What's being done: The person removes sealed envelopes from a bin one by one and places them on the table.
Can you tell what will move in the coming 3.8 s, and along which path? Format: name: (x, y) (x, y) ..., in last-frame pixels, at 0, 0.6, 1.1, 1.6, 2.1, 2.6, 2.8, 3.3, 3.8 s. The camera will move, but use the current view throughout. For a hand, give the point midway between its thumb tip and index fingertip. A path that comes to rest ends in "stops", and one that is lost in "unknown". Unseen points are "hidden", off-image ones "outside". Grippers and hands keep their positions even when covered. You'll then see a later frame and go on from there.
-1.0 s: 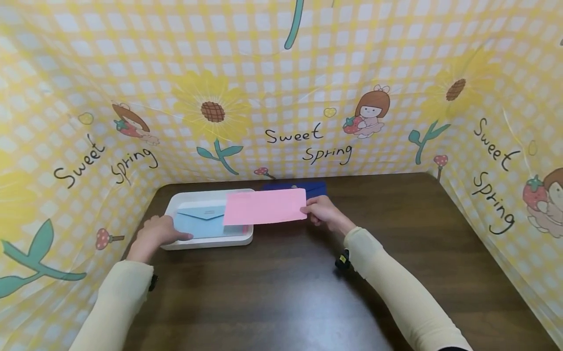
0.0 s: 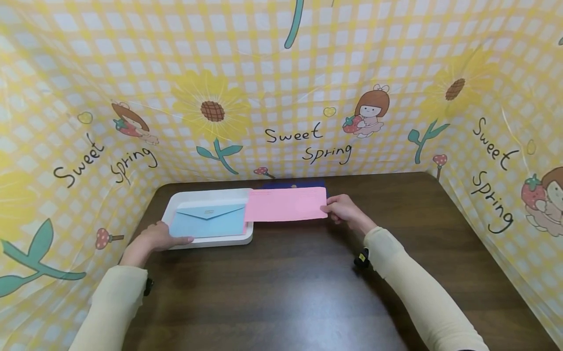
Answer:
pink envelope: (286, 205) (295, 204) (303, 203) (312, 202) (324, 203) (334, 205) (340, 202) (348, 203) (359, 203)
right hand: (314, 209) (322, 209) (330, 208) (338, 208) (348, 208) (358, 210) (363, 209) (373, 209) (384, 210)

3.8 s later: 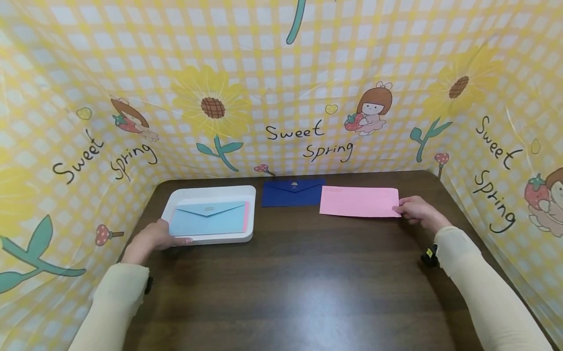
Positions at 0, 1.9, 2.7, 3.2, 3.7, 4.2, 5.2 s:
right hand: (385, 209) (392, 202) (392, 202) (391, 200) (363, 203) (355, 214) (354, 213)

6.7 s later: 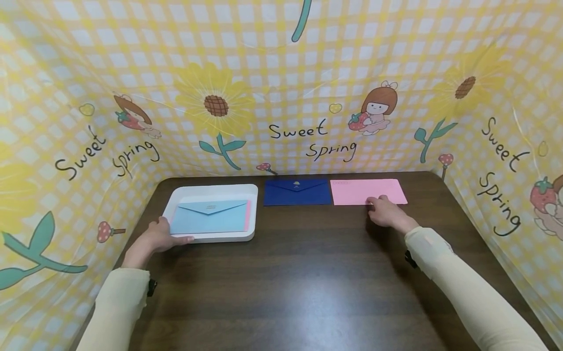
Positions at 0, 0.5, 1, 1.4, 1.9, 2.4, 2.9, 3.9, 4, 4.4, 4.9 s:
right hand: (358, 206) (358, 205) (358, 205) (357, 205) (355, 204) (350, 205) (342, 203) (311, 197) (305, 196) (278, 196) (248, 198)

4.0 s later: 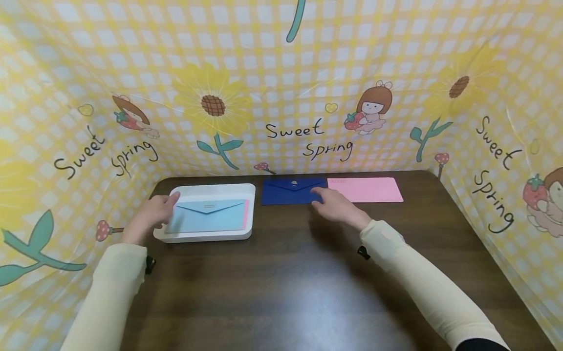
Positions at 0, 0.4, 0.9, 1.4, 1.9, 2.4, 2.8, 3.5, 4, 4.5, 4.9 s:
left hand: (169, 198) (162, 191) (166, 195) (170, 198) (169, 203) (170, 203) (170, 204) (171, 204) (173, 205) (173, 209) (174, 214)
right hand: (301, 195) (275, 195) (245, 197) (234, 205) (230, 211) (229, 213) (228, 216) (228, 223) (230, 216) (230, 211) (232, 208)

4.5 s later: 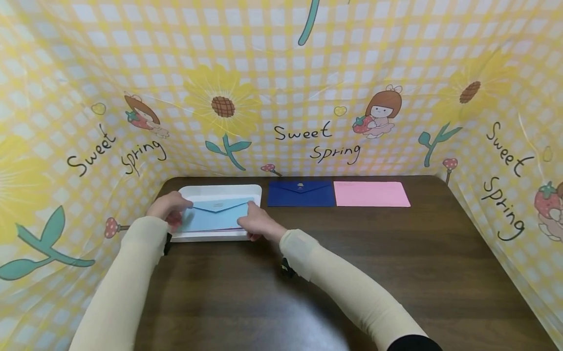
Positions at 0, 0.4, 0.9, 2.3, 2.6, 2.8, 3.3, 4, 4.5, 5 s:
light blue envelope: (216, 214) (217, 213) (218, 210) (222, 206) (223, 207) (225, 208) (228, 211) (235, 213) (242, 211) (254, 211)
left hand: (180, 208) (182, 214) (176, 211) (180, 209) (182, 207) (182, 208) (183, 208) (188, 212) (160, 216) (155, 222)
right hand: (237, 211) (239, 208) (241, 206) (249, 204) (252, 204) (254, 205) (256, 211) (267, 215) (274, 214) (285, 215)

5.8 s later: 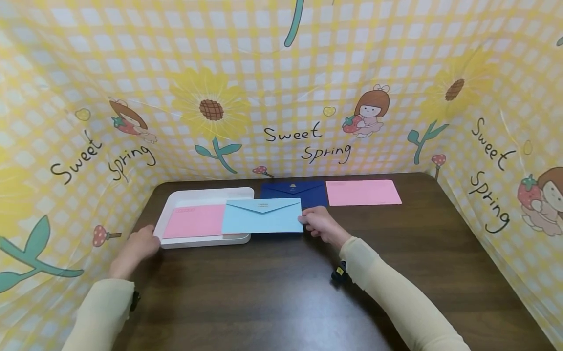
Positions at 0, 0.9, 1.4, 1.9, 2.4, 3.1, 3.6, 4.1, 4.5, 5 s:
light blue envelope: (263, 215) (282, 216) (287, 216) (293, 217) (294, 220) (296, 222) stops
right hand: (293, 219) (308, 221) (312, 221) (317, 220) (318, 222) (320, 224) stops

